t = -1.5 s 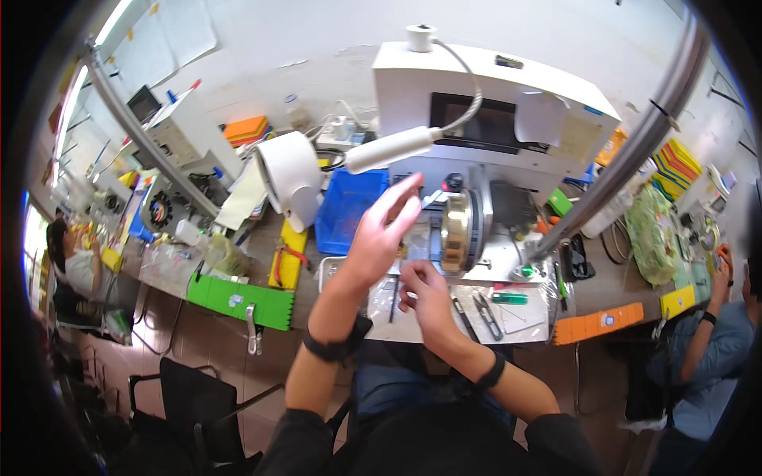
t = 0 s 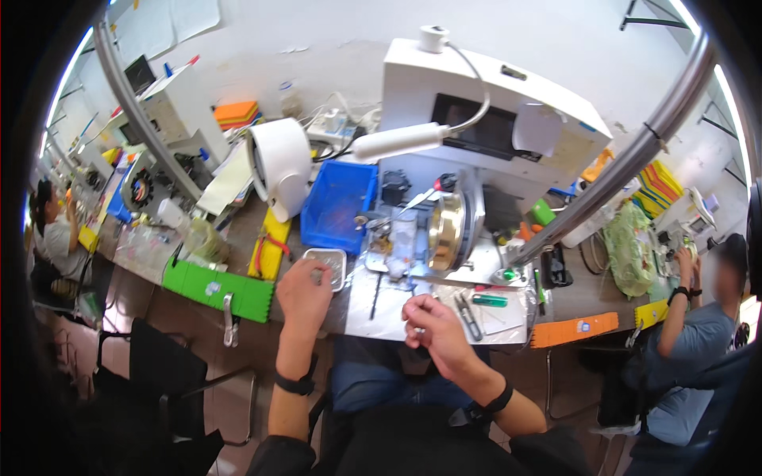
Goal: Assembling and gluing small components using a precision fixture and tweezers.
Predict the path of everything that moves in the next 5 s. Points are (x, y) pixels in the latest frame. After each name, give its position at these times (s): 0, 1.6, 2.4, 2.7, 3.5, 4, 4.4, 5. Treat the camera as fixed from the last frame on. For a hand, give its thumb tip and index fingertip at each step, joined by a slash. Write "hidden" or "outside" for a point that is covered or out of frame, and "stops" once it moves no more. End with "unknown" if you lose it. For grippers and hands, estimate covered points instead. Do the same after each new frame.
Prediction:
left hand: (327, 272)/(325, 271) (317, 265)/(314, 262) (315, 265)/(314, 259) (322, 267)/(318, 257) (401, 302)/(400, 286) (398, 302)/(406, 290) (313, 273)/(310, 258) (309, 284)/(303, 273)
right hand: (411, 304)/(406, 311) (423, 315)/(419, 320) (424, 316)/(420, 321) (421, 314)/(415, 321) (421, 306)/(412, 309) (412, 315)/(413, 312) (400, 301)/(400, 301) (352, 270)/(351, 266)

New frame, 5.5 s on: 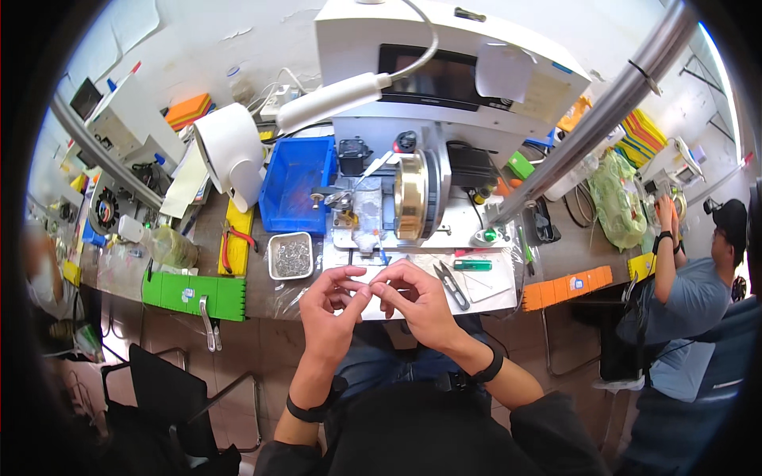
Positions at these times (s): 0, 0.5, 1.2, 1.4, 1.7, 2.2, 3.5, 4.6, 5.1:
left hand: (366, 291)/(362, 272) (395, 290)/(398, 276) (351, 227)/(346, 212) (356, 196)/(350, 187) (335, 192)/(334, 192) (314, 213)/(310, 210) (344, 222)/(340, 218) (340, 223)/(335, 218) (341, 239)/(335, 227)
right hand: (377, 290)/(374, 285) (407, 283)/(396, 291) (419, 272)/(414, 275) (409, 278)/(405, 282) (373, 267)/(369, 271) (363, 189)/(359, 194) (358, 191)/(359, 194) (365, 200)/(359, 202) (420, 275)/(409, 283)

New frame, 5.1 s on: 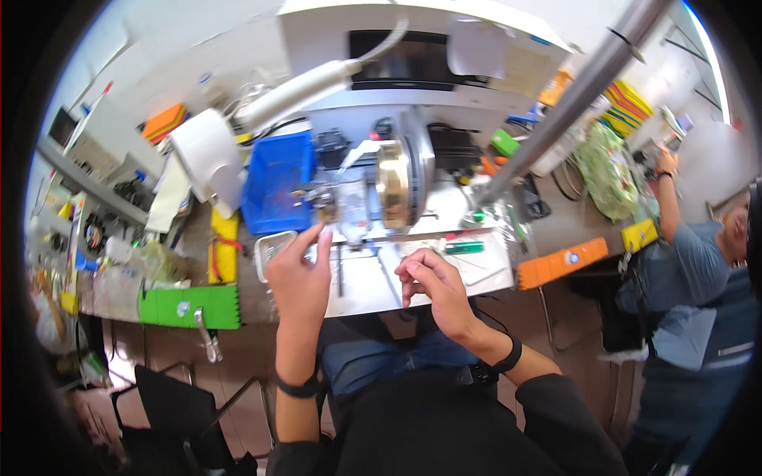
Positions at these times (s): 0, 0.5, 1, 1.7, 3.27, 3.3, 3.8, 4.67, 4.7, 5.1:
left hand: (327, 235)/(320, 223) (504, 335)/(508, 321) (492, 318)/(506, 301) (503, 310)/(514, 302) (323, 275)/(328, 269) (322, 274)/(326, 268) (334, 284)/(338, 279) (343, 278)/(342, 280) stops
right hand: (411, 264)/(401, 273) (554, 276)/(554, 275) (532, 291)/(535, 287) (582, 279)/(580, 273) unknown

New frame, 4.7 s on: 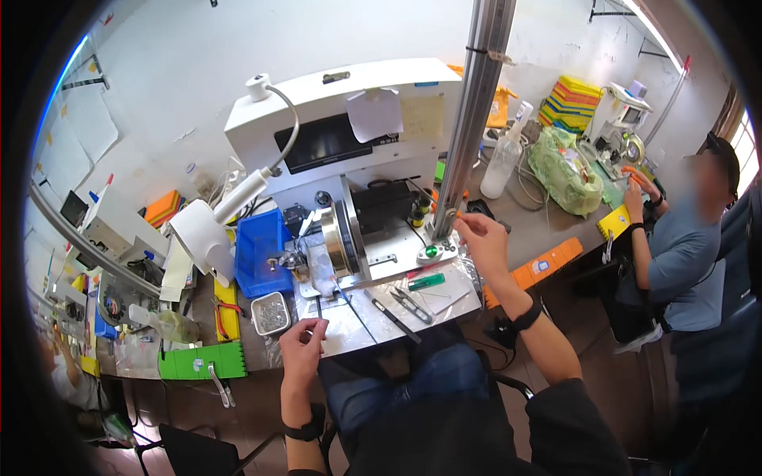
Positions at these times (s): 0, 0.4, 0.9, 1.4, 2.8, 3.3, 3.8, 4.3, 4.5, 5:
left hand: (325, 324)/(326, 326) (323, 323)/(324, 325) (295, 305)/(292, 295) (318, 248)/(326, 235) (254, 270)/(256, 257) (277, 274)/(276, 264) (301, 268)/(297, 268) (303, 267)/(300, 273) stops
right hand: (458, 223)/(457, 220) (450, 221)/(450, 217) (402, 233)/(398, 233) (341, 242)/(334, 235) (382, 233)/(372, 236) (388, 238)/(378, 242) (308, 259)/(308, 266) (304, 248)/(303, 250) stops

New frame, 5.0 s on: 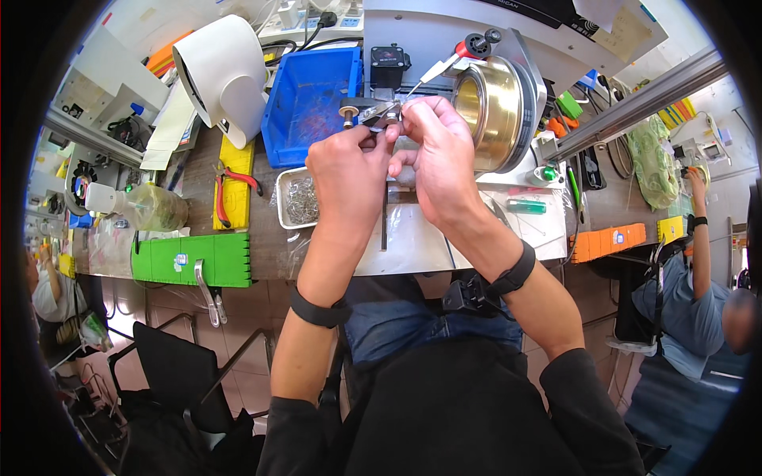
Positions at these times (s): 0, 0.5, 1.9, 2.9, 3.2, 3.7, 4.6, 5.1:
left hand: (392, 131)/(376, 140) (386, 139)/(366, 136) (375, 147)/(365, 143) (354, 93)/(355, 89) (340, 96)/(346, 87) (373, 147)/(367, 139) (384, 139)/(367, 142) (375, 146)/(364, 145)
right hand: (409, 103)/(407, 107) (407, 100)/(408, 109) (419, 102)/(403, 106) (421, 109)/(408, 110) (413, 109)/(403, 112) (411, 103)/(404, 109) (410, 103)/(408, 111) (425, 106)/(410, 111)

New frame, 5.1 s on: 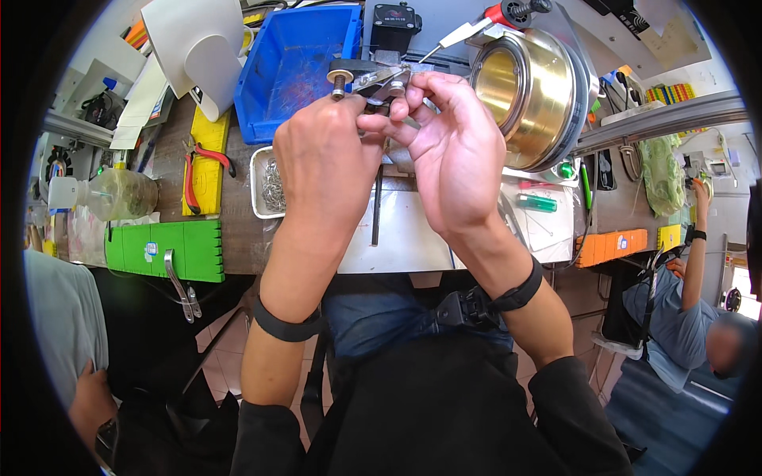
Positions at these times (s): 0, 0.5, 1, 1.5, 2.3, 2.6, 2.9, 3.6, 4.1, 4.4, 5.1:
left hand: (371, 121)/(358, 120) (367, 124)/(361, 119) (371, 62)/(363, 55) (404, 91)/(404, 83) outside outside/(496, 2) outside/(502, 1) (397, 51)/(411, 38) (399, 109)/(411, 93) (384, 112)/(410, 98) (380, 116)/(409, 103)
right hand: (441, 78)/(421, 82) (441, 83)/(422, 84) (427, 113)/(410, 111) (436, 85)/(416, 88) (413, 100)/(407, 104) (405, 122)/(400, 125) (410, 101)/(404, 106) (411, 70)/(407, 71) (424, 214)/(417, 193) (448, 224)/(439, 214) (462, 239)/(439, 214)

